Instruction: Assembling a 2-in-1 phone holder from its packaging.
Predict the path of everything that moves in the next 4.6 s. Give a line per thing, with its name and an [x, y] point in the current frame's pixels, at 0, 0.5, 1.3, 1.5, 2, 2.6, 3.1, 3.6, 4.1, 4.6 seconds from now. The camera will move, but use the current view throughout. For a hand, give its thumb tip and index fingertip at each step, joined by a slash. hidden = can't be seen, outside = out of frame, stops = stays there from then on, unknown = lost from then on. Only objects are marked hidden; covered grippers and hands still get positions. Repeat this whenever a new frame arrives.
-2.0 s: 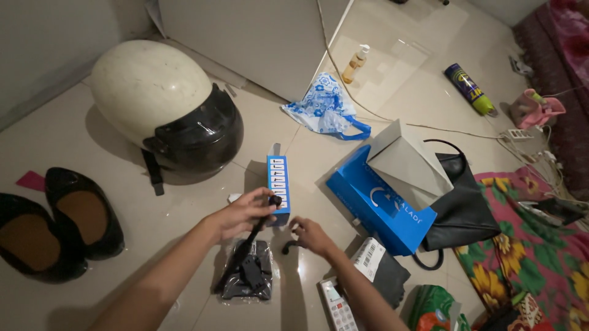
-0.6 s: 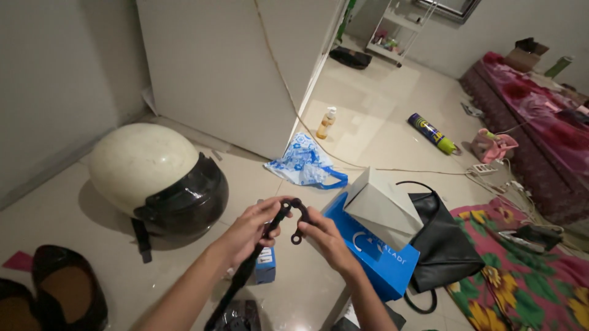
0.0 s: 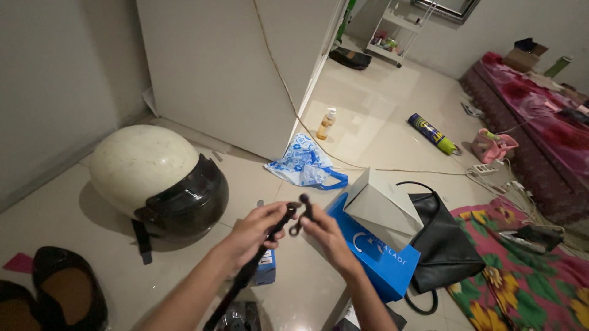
long black holder rod: [251, 264] [264, 263] [258, 255] [262, 258] [239, 237] [230, 235] [221, 210] [242, 252] [251, 251] [255, 262]
curved black ball-joint arm: [306, 214] [318, 198] [321, 207] [320, 206] [312, 219] [305, 226] [321, 198] [334, 198] [313, 202] [308, 206]
left hand: [283, 210]/[295, 208] [286, 204]/[297, 199] [286, 215]/[298, 214] [287, 214]/[302, 217] [285, 223]/[295, 226] [280, 242]/[285, 234] [293, 214]/[295, 199] [262, 186]/[286, 194] [273, 191]/[296, 192] [274, 183]/[298, 203]
right hand: [302, 224]/[296, 222] [315, 203]/[311, 208] [316, 209]/[310, 210] [316, 212]/[306, 212] [335, 216]/[332, 214] [309, 221]/[313, 241] [330, 198]/[331, 216] [343, 201]/[330, 206] [319, 209]/[310, 217] [310, 212]/[297, 218]

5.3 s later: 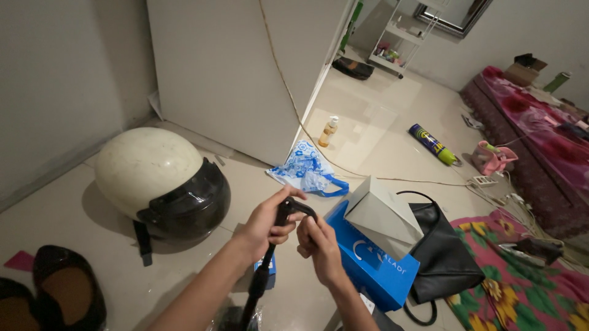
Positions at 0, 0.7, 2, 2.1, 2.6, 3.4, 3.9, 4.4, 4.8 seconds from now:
long black holder rod: [264, 266] [263, 263] [268, 249] [269, 251] [276, 262] [274, 259] [276, 261] [282, 264] [273, 260]
curved black ball-joint arm: [309, 211] [310, 209] [318, 199] [308, 197] [287, 216] [297, 218] [312, 221] [322, 208] [302, 181]
small black thumb screw: hidden hidden hidden [324, 218] [314, 210] [312, 208] [320, 203] [328, 205] [321, 206]
left hand: [286, 187]/[303, 201] [284, 182]/[300, 203] [288, 183]/[303, 187] [283, 181]/[302, 186] [290, 189]/[307, 199] [292, 192]/[309, 190] [298, 192]/[319, 198] [314, 210]/[314, 170] [302, 194]/[319, 194]
right hand: [313, 218]/[299, 223] [310, 216]/[307, 230] [342, 203]/[320, 197] [341, 202]/[322, 194] [317, 214]/[323, 203] [318, 220]/[318, 206] [321, 215]/[320, 202] [332, 214]/[333, 202] [325, 216]/[330, 208]

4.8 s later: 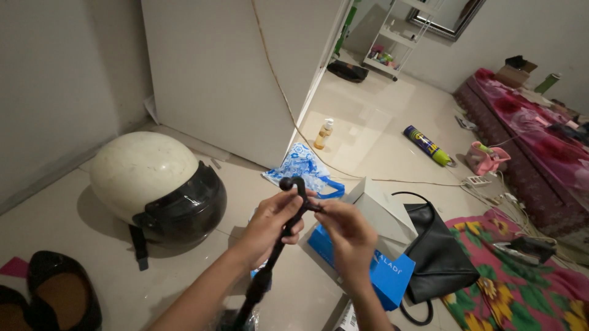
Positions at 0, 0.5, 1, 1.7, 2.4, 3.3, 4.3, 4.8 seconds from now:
curved black ball-joint arm: [298, 184] [299, 193] [303, 200] [302, 200] [301, 193] [309, 199] [292, 192] [309, 199]
small black thumb screw: [317, 209] [313, 209] [317, 210] [315, 209] [317, 207] [318, 211] [305, 207] [315, 213]
left hand: [298, 197]/[314, 197] [301, 204]/[314, 193] [302, 206]/[314, 191] [300, 204]/[313, 190] [300, 198]/[313, 190] [298, 202]/[314, 194] [285, 201]/[297, 194] [296, 204]/[309, 197]
right hand: [321, 219]/[325, 210] [322, 218]/[321, 213] [322, 220]/[323, 207] [316, 220]/[316, 204] [319, 220]/[321, 196] [324, 205]/[312, 221] [309, 221]/[306, 204] [324, 207]/[313, 217]

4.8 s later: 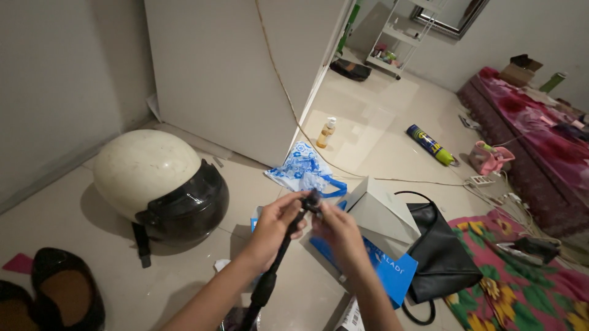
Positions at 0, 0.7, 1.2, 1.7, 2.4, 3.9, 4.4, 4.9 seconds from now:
long black holder rod: [273, 268] [266, 271] [261, 272] [273, 273] [292, 256] [269, 258] [260, 280] [261, 306]
curved black ball-joint arm: [312, 198] [326, 205] [300, 199] [293, 197] [347, 209] [317, 229] [310, 242] [291, 279]
small black thumb screw: [318, 211] [315, 216] [309, 218] [305, 212] hidden hidden hidden [294, 267]
left hand: [299, 203]/[311, 196] [305, 211]/[316, 202] [293, 207]/[302, 212] [288, 207]/[297, 212] [317, 244]/[317, 233] [301, 221]/[312, 209] [289, 230]/[303, 231] [284, 256]/[297, 248]
right hand: [327, 206]/[315, 216] [325, 208]/[318, 215] [302, 228]/[312, 211] [302, 217]/[309, 209] [349, 194]/[327, 204] [308, 229]/[307, 222] [309, 229]/[301, 234] [300, 259]/[292, 258]

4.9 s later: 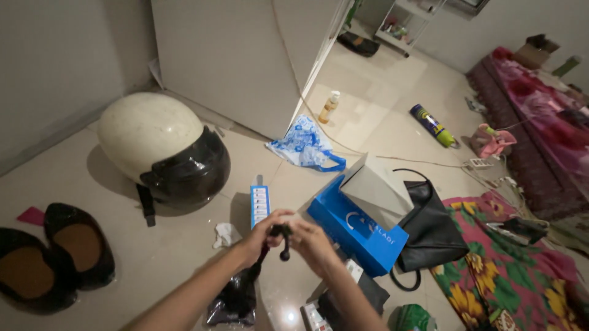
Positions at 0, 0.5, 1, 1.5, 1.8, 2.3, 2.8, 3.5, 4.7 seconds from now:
long black holder rod: [258, 263] [258, 259] [258, 260] [261, 258] [261, 257] [264, 253] [264, 254] [265, 253] [268, 260]
curved black ball-joint arm: [286, 241] [274, 243] [270, 233] [273, 234] [269, 234] [276, 228] [275, 228] [275, 228] [274, 239]
left hand: [281, 220]/[293, 214] [274, 219]/[279, 233] [269, 219]/[270, 233] [273, 219]/[279, 225] [267, 221]/[276, 229] [279, 230]/[283, 219] [284, 243]/[285, 212] [283, 253]/[285, 209] [270, 263]/[283, 214]
right hand: [295, 224]/[288, 223] [285, 229]/[279, 226] [291, 217]/[283, 217] [284, 229]/[283, 220] [281, 229]/[283, 223] [291, 230]/[291, 224] stops

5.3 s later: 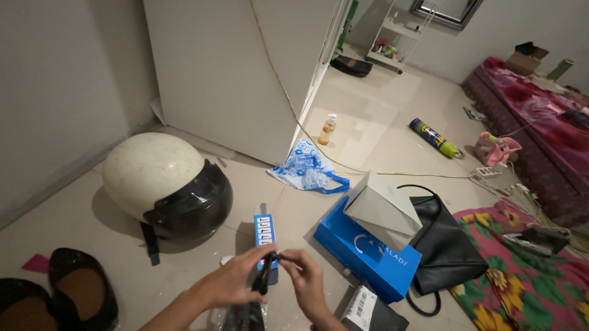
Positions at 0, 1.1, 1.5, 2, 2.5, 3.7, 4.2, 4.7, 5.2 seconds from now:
long black holder rod: [257, 292] [254, 280] [254, 279] [257, 274] [257, 271] [255, 276] [253, 276] [253, 279] [252, 282]
curved black ball-joint arm: [266, 272] [261, 263] [263, 263] [265, 255] [264, 252] [264, 259] [262, 258] [261, 262] [260, 269]
small black thumb screw: [279, 257] [273, 247] [272, 249] [276, 244] [275, 242] [280, 250] [278, 250] [276, 251] [277, 257]
left hand: [264, 306]/[276, 244] [268, 252]/[268, 241] [272, 250]/[267, 244] [274, 251]/[270, 241] [266, 246]/[269, 237] [265, 251]/[271, 243] [264, 249]/[269, 243] [264, 252]/[270, 245] [264, 258]/[269, 251]
right hand: [284, 261]/[285, 255] [275, 250]/[276, 249] [275, 248]/[279, 248] [279, 246]/[281, 247] [277, 244]/[279, 246] [285, 242]/[286, 256] [274, 257]/[276, 249] [278, 250]/[277, 246] [280, 250]/[273, 257]

